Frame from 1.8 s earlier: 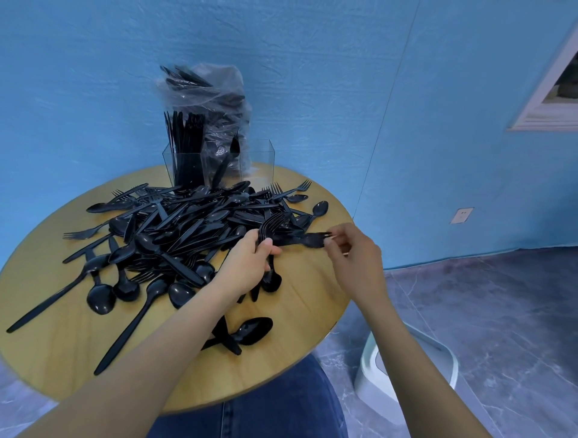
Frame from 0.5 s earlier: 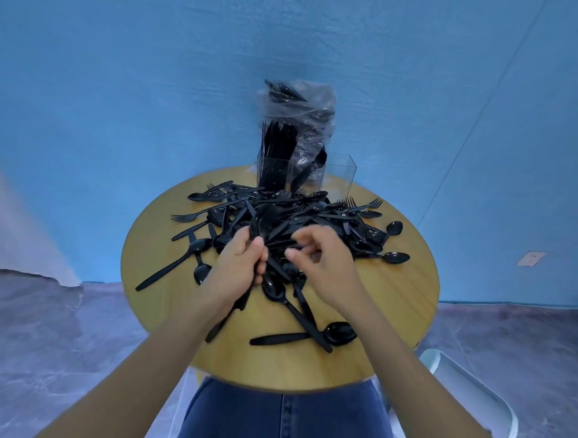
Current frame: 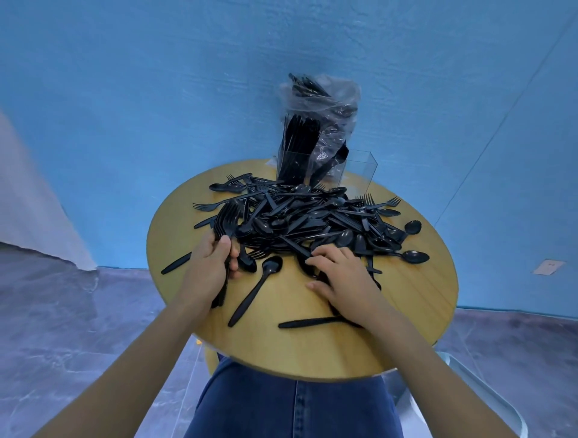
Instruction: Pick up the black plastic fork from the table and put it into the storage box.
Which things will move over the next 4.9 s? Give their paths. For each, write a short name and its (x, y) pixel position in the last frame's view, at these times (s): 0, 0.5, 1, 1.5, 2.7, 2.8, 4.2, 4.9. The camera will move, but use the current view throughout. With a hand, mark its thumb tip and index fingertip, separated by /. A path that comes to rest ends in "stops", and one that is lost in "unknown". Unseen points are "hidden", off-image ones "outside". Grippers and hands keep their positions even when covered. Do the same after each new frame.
bunch of black plastic forks: (223, 248) (229, 240) (227, 240) (228, 239) (264, 209) (273, 205) (339, 175) (359, 130)
black plastic fork: (269, 252) (269, 252) (269, 252) (273, 248) (330, 210) (333, 209) hidden hidden
left hand: (224, 235)/(233, 244) (232, 231)/(240, 246) (231, 231)/(238, 245) (230, 231)/(239, 247) (265, 203)/(272, 216) (276, 201)/(281, 215) (343, 178)/(353, 175) (315, 166)/(323, 147)
right hand: (304, 278)/(301, 254) (289, 246)/(280, 230) (292, 231)/(283, 228) (283, 248)/(274, 238) (341, 183)/(347, 183) (345, 184)/(352, 186) (336, 147)/(332, 147) (378, 108)/(377, 123)

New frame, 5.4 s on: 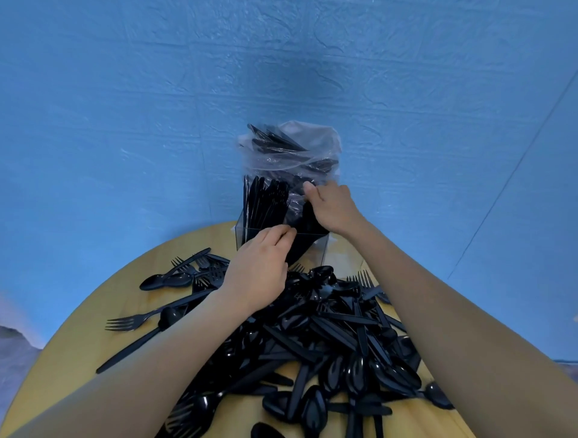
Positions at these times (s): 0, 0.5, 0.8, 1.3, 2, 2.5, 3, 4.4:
bunch of black plastic forks: hidden hidden hidden hidden (340, 278) (324, 262) (369, 277) (287, 321)
black plastic fork: (381, 288) (381, 288) (378, 282) (376, 281) (389, 298) (417, 275) hidden hidden
black plastic spoon: (423, 349) (423, 349) (423, 349) (444, 343) (446, 352) (447, 358) stops
left hand: (289, 255)/(298, 217) (345, 280)/(347, 261) (369, 287)/(357, 258) (365, 293)/(353, 273) (357, 282)/(357, 256) (343, 258)/(341, 252) (370, 247)/(388, 258) (295, 294)/(314, 293)
right hand: (307, 180)/(312, 207) (399, 266)/(401, 256) (381, 280)/(382, 266) (366, 280)/(360, 270) (363, 258)/(367, 259) (404, 226)/(412, 229) (390, 233)/(398, 240) (353, 307)/(353, 305)

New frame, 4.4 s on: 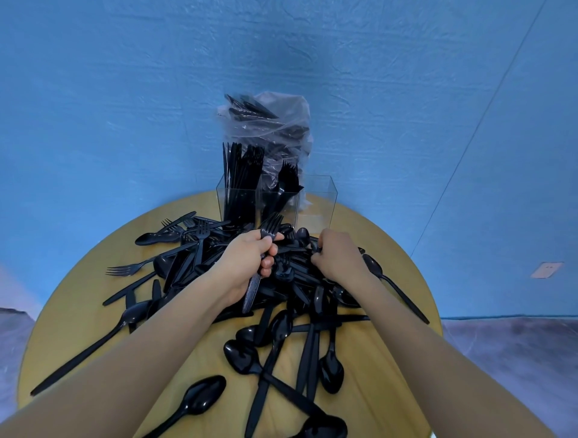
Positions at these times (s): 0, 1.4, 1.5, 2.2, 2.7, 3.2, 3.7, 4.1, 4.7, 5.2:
bunch of black plastic forks: (261, 260) (252, 267) (255, 268) (235, 259) (241, 260) (265, 250) (255, 269) (200, 302) (119, 345) (105, 331)
black plastic fork: hidden hidden hidden (305, 268) (291, 266) (289, 252) (264, 265) hidden hidden hidden
black plastic spoon: (183, 409) (183, 409) (183, 409) (183, 409) (183, 409) (183, 409) (183, 409) (183, 409) (162, 416) (215, 365)
black plastic spoon: (303, 433) (303, 433) (303, 433) (303, 433) (303, 433) (303, 433) (303, 433) (303, 433) (307, 425) (270, 401)
black plastic spoon: (274, 382) (274, 382) (274, 382) (274, 382) (274, 382) (274, 382) (274, 382) (274, 382) (261, 353) hidden
left hand: (267, 239)/(284, 238) (261, 249)/(268, 253) (269, 253)/(273, 254) (237, 246)/(252, 255) (239, 250)/(252, 262) (266, 240)/(280, 248) (258, 255)/(277, 255) (195, 297)/(214, 304) (115, 340)/(133, 357) (105, 331)/(125, 346)
right hand: (319, 252)/(319, 250) (263, 217)/(266, 202) (260, 217)/(255, 207) (310, 251)/(308, 249) (286, 248)/(287, 252) (309, 204)/(311, 208) (286, 212)/(287, 222) (241, 274)/(240, 264) (186, 423)/(184, 376) (213, 339)/(203, 322)

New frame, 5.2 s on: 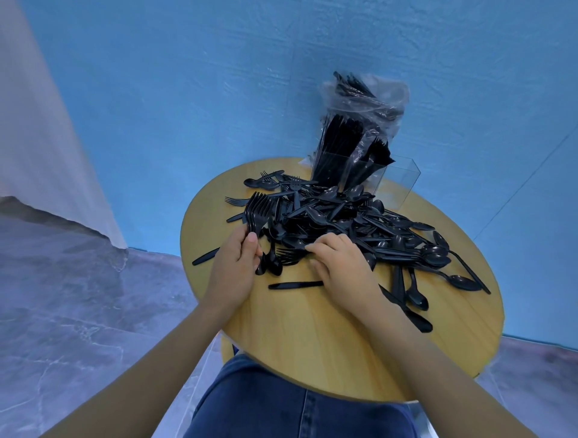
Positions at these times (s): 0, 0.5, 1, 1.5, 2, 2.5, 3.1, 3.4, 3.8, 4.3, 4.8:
bunch of black plastic forks: (252, 231) (261, 236) (260, 234) (260, 234) (261, 235) (261, 234) (261, 235) (260, 235) (292, 215) (346, 204) (379, 166)
small bunch of black plastic forks: (298, 255) (298, 255) (298, 255) (298, 255) (299, 256) (306, 253) (307, 256) (317, 235) (312, 229) (356, 201) hidden
left hand: (253, 230)/(262, 245) (260, 234)/(266, 251) (259, 234)/(265, 252) (259, 234)/(264, 251) (258, 234)/(265, 252) (259, 234)/(266, 250) (260, 234)/(267, 247) (258, 233)/(266, 249) (292, 211)/(300, 218) (337, 201)/(344, 215) (369, 167)/(377, 182)
right hand: (314, 261)/(306, 248) (304, 251)/(290, 243) (296, 246)/(296, 239) (344, 202)/(346, 202) (306, 253)/(297, 242) (312, 245)/(309, 244) (308, 258)/(306, 252) (306, 222)/(321, 222) (298, 210)/(314, 214) (353, 182)/(345, 200) (378, 154)/(377, 148)

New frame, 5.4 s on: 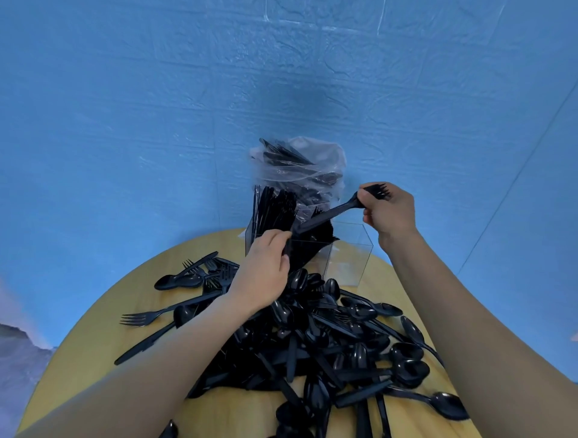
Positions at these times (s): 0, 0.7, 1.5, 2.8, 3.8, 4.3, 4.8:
bunch of black plastic forks: (339, 210) (310, 235) (319, 237) stops
bunch of black plastic forks: hidden hidden hidden hidden (336, 292) (366, 304) (383, 297)
left hand: (285, 250)/(290, 226) (286, 262)/(293, 229) (325, 332)/(324, 321) (319, 336)/(322, 333) (325, 326)/(326, 313) (327, 338)/(318, 332) (336, 306)/(331, 304)
right hand: (360, 194)/(358, 190) (309, 215)/(311, 208) (368, 318)/(361, 318) (347, 308)/(346, 311) (363, 289)/(366, 303) (403, 283)/(402, 292) (413, 275)/(414, 274)

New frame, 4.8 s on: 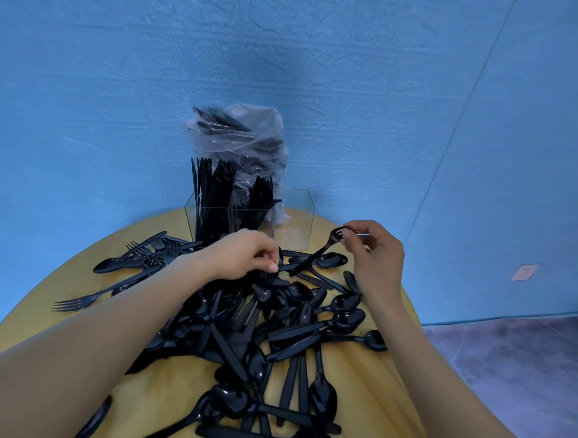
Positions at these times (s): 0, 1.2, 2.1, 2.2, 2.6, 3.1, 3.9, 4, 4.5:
bunch of black plastic forks: (318, 253) (290, 269) (290, 291) (290, 292) (277, 295) (277, 300) (215, 323) (202, 316) (193, 264)
left hand: (278, 268)/(274, 267) (291, 211)/(290, 212) (278, 265)/(292, 259) (275, 261)/(283, 253) (275, 229)/(271, 227) (283, 288)/(304, 296) (216, 319)/(233, 335) (200, 309)/(224, 317) (190, 255)/(209, 260)
right hand: (345, 229)/(343, 227) (288, 226)/(300, 224) (289, 261)/(283, 262) (287, 255)/(280, 256) (271, 250)/(264, 249) (282, 249)/(276, 254) (231, 266)/(216, 255) (233, 257)/(220, 250) (268, 240)/(271, 237)

